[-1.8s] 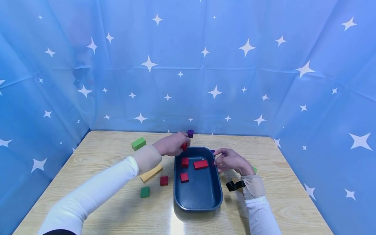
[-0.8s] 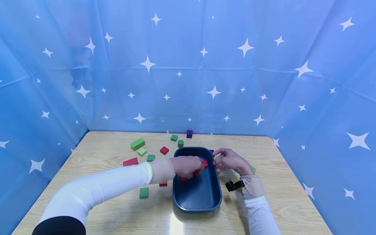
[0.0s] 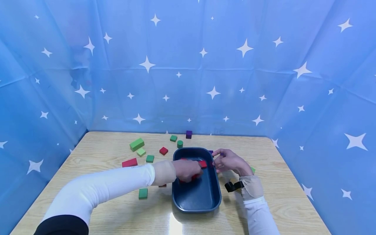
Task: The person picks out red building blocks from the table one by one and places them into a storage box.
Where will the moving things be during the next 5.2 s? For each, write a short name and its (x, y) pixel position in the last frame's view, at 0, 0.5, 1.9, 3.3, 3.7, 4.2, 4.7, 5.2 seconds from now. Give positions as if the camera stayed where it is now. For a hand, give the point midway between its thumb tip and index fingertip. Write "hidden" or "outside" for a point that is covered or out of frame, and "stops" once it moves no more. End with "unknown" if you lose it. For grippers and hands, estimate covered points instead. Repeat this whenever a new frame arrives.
small red square block: (163, 151) (163, 151) hidden (167, 150) (167, 146) (169, 139) (178, 141) (193, 150)
left hand: (200, 182) (206, 176) (177, 142) (171, 154) (173, 148) (173, 144) (185, 144) (200, 153)

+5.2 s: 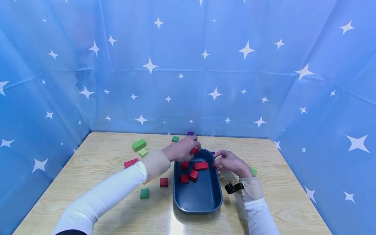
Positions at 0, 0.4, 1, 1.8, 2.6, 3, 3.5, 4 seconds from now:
small red square block: (194, 151) (201, 161) (206, 174) (205, 179) stops
left hand: (201, 154) (207, 166) (211, 180) (211, 185) (210, 173) (200, 156) (174, 147) (148, 153)

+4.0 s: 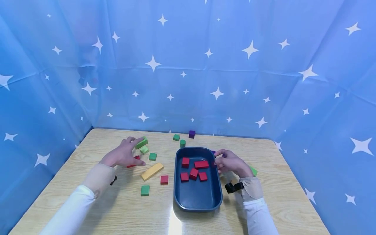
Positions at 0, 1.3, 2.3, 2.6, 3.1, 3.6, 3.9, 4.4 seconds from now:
long red rectangular block: (134, 162) (135, 160) (150, 155) (158, 155) (176, 160) (187, 178) (189, 189) (188, 195)
left hand: (150, 151) (142, 161) (157, 157) (165, 158) (181, 164) (192, 181) (193, 192) (191, 199)

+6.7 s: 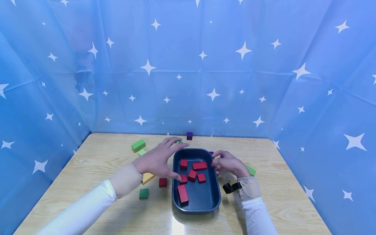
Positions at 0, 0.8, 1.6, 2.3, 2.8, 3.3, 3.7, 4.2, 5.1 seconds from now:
small red square block: (163, 182) (163, 182) (163, 182) (162, 170) (179, 164) (198, 175) (200, 183) (198, 189) (196, 192)
left hand: (190, 161) (174, 171) (172, 184) (169, 174) (187, 169) (204, 179) (205, 188) (203, 195) (205, 196)

